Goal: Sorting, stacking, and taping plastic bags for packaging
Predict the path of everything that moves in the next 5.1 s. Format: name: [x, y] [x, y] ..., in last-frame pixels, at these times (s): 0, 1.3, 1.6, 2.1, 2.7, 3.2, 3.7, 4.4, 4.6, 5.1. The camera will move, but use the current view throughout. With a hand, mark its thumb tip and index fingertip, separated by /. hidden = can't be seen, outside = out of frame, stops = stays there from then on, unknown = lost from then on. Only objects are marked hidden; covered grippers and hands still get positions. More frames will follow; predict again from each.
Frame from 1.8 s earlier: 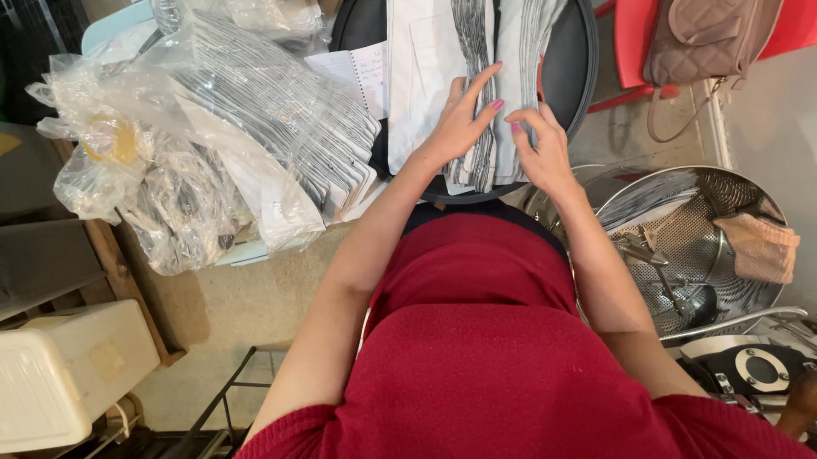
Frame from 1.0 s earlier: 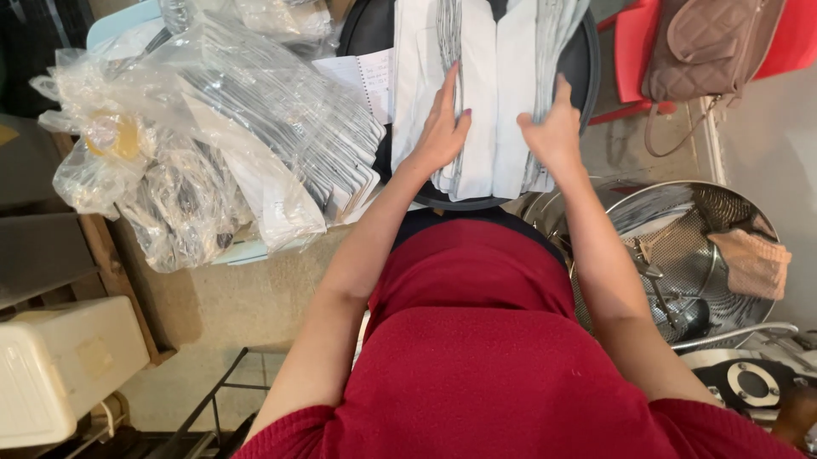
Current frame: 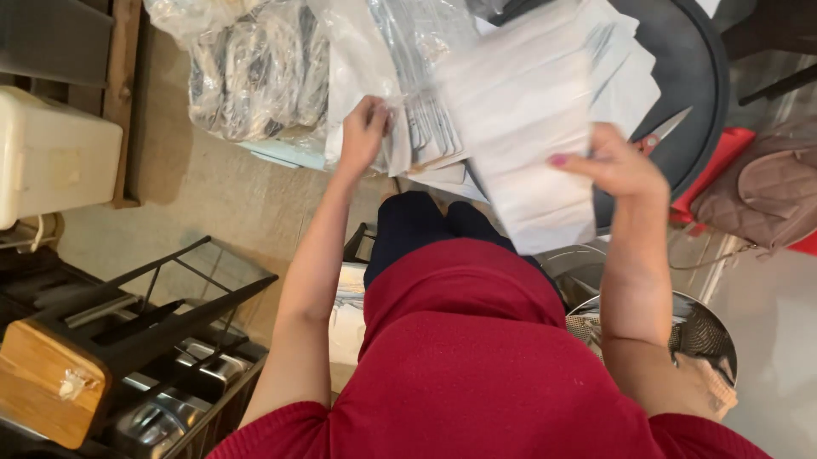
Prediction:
stack of white pouches: [526, 128] [439, 193] [490, 209] [584, 164] [695, 196] [652, 214] [644, 236] [399, 213] [386, 202] [397, 202]
clear plastic bag of pouches: [389, 70] [403, 50] [407, 58] [451, 58] [611, 117] [601, 134] [570, 157] stops
clear plastic bag of pouches: hidden hidden hidden [385, 81] [385, 81] [385, 81] [385, 81] [378, 69] [377, 62] [376, 62]
left hand: [382, 107]/[389, 108] [377, 85]/[370, 105] [357, 77]/[365, 93] outside [672, 26]/[694, 11] [530, 131]/[530, 140] [448, 175]/[454, 134] [377, 113]/[378, 117] [371, 105]/[374, 108] [352, 139]/[372, 127]
right hand: [543, 161]/[538, 142] [452, 197]/[464, 180] [518, 221]/[519, 210] [588, 189]/[601, 158] [687, 222]/[711, 193] [659, 223]/[674, 205] [645, 258]/[685, 240] [421, 225]/[424, 205] [398, 201]/[404, 181] [409, 191]/[416, 172]

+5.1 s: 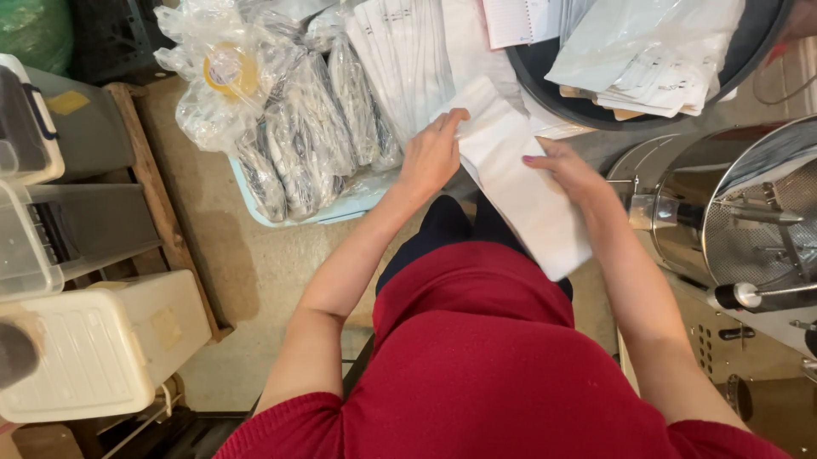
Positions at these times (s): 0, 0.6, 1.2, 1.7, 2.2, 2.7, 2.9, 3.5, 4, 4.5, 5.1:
stack of white pouches: [521, 176] [484, 129] [455, 76] [451, 50] [445, 47] stops
clear plastic bag of pouches: [648, 48] [648, 48] [648, 48] [648, 48] [669, 2] outside outside outside [675, 24] stops
stack of white pouches: hidden hidden hidden hidden hidden outside outside [679, 44] [670, 190] [606, 179] [531, 191]
left hand: [449, 142]/[466, 118] [477, 138]/[485, 131] [457, 141]/[460, 125] [470, 151]/[469, 137] [589, 43]/[610, 18] outside/[648, 20] [646, 10]/[634, 37] outside/[632, 6] [584, 88]/[588, 37] [473, 187]/[456, 129] [433, 123]/[441, 131]
right hand: [520, 162]/[514, 142] [491, 117]/[491, 103] [481, 76]/[487, 73] [475, 144]/[504, 114] [617, 43]/[667, 44] [666, 10]/[682, 17] outside/[694, 16] [675, 48]/[679, 37] [683, 207]/[679, 173] [628, 214]/[603, 192] [560, 197]/[548, 178]

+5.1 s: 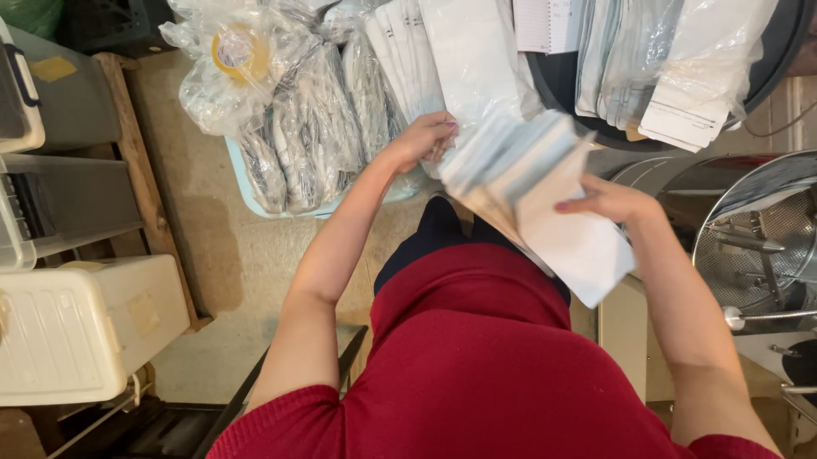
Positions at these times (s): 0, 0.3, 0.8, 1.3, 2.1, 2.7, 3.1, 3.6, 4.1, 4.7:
stack of white pouches: [543, 201] [531, 203] [533, 208] [538, 205] [532, 182] [493, 166] [481, 145] [458, 126] [446, 77] [444, 80]
left hand: [452, 125]/[458, 133] [465, 134]/[463, 116] [468, 135]/[467, 101] [469, 108]/[476, 92] [446, 146]/[457, 134] [436, 151]/[452, 140] [446, 167]/[467, 154] [440, 161]/[448, 164] [452, 151]/[463, 147] [489, 176]/[496, 173]
right hand: [571, 210]/[560, 190] [530, 207]/[527, 194] [525, 199]/[527, 192] [539, 194]/[532, 189] [537, 179]/[536, 171] [491, 171]/[494, 159] [488, 158]/[495, 151] [467, 172]/[484, 142] [454, 158]/[478, 139] [479, 170]/[498, 144]

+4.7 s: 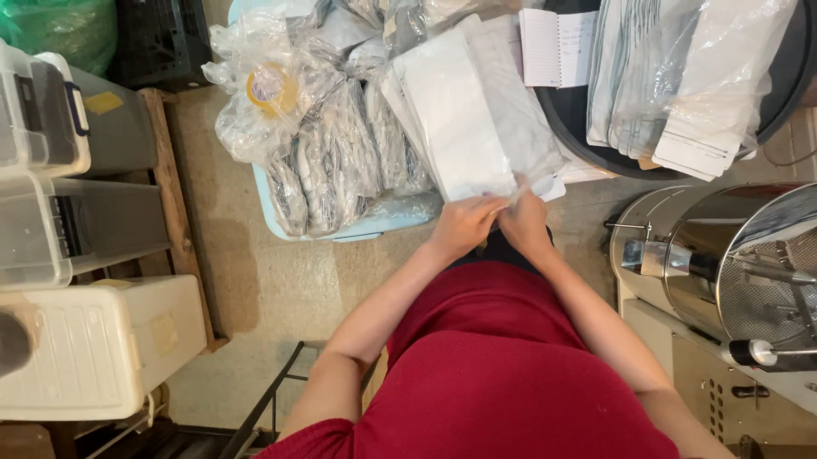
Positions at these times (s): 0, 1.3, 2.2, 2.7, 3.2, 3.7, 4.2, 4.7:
clear plastic bag of pouches: [712, 83] [742, 80] [775, 27] [752, 31] [764, 24] [748, 59] stops
stack of white pouches: hidden [724, 91] [719, 60] [707, 59] [724, 157] [686, 292] [639, 198] [581, 132]
left hand: [500, 206]/[508, 203] [564, 204]/[574, 187] [689, 125]/[653, 104] [701, 125]/[653, 109] [512, 201]/[488, 171] [481, 218]/[470, 155] [442, 216]/[429, 202] [420, 153]/[435, 154]
right hand: [491, 200]/[510, 176] [701, 109]/[724, 109] [694, 100]/[724, 116] [714, 63]/[732, 77] [731, 173]/[716, 157] [696, 301]/[676, 268] [651, 233]/[651, 183] [600, 165]/[604, 127]

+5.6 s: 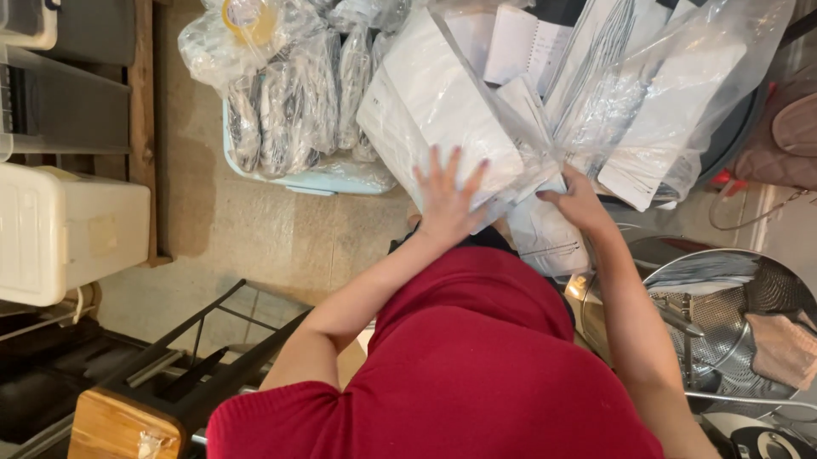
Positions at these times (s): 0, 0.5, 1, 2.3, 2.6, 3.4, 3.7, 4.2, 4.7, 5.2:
clear plastic bag of pouches: [453, 121] [432, 112] [441, 118] [437, 102] [433, 98] [429, 96] [434, 98] [434, 90] [447, 91] [454, 94]
stack of white pouches: [539, 181] [555, 184] [598, 168] [546, 225] [549, 217] [492, 173] [473, 165] [439, 106] [442, 96] [442, 96]
left hand: [488, 202]/[490, 161] [457, 149]/[466, 125] [451, 191]/[461, 181] [461, 124]/[472, 111] [461, 132]/[475, 106] [450, 169]/[461, 145] [453, 166]/[464, 146] [464, 166]/[477, 154] [473, 150]/[482, 142] [471, 162]/[479, 148]
right hand: [537, 194]/[538, 168] [548, 180]/[548, 152] [623, 190]/[615, 147] [545, 215]/[529, 203] [545, 203]/[527, 185] [494, 165]/[487, 146] [499, 224]/[501, 200] [476, 162]/[493, 157] [569, 173]/[571, 162] [639, 120]/[716, 146]

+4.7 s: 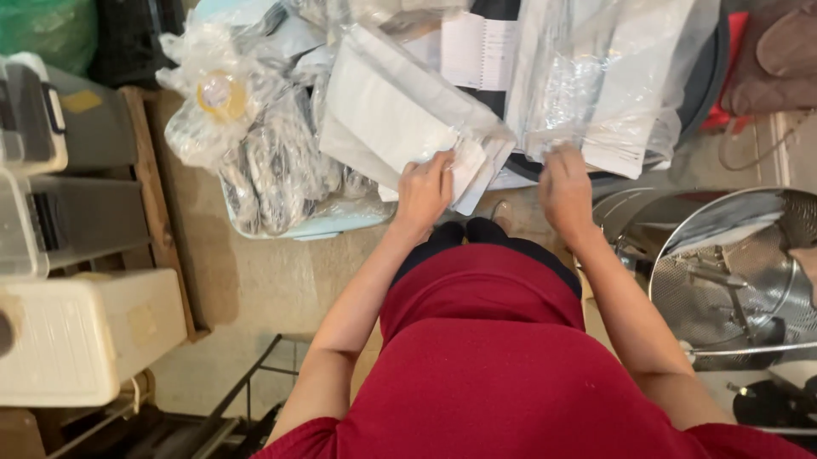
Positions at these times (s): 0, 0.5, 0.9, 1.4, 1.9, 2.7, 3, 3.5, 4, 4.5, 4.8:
clear plastic bag of pouches: [619, 79] [624, 77] [632, 74] [668, 81] [652, 51] [592, 46] stops
clear plastic bag of pouches: [408, 117] [415, 120] [412, 116] [422, 112] [423, 112] [402, 134] [395, 133] [393, 135] [400, 144] stops
stack of white pouches: [632, 87] [634, 82] [635, 87] [704, 132] [689, 178] [711, 193] [573, 203] [501, 194] [484, 227] [464, 240] [456, 234]
left hand: [446, 166]/[453, 156] [446, 178]/[449, 163] [446, 181]/[448, 165] [476, 187]/[453, 161] [466, 185]/[450, 169] [404, 162]/[408, 147] [404, 172]/[406, 159] [419, 168]/[421, 156] [413, 177]/[416, 170] [433, 193]/[432, 183] [440, 195]/[440, 186]
right hand: [545, 163]/[544, 152] [604, 92]/[689, 95] [614, 108]/[626, 99] [706, 154]/[689, 155] [691, 183]/[666, 170] [722, 212]/[701, 202] [614, 212]/[591, 203] [488, 186]/[494, 172] [480, 212]/[498, 211] [461, 209]/[482, 219] [441, 204]/[465, 205]

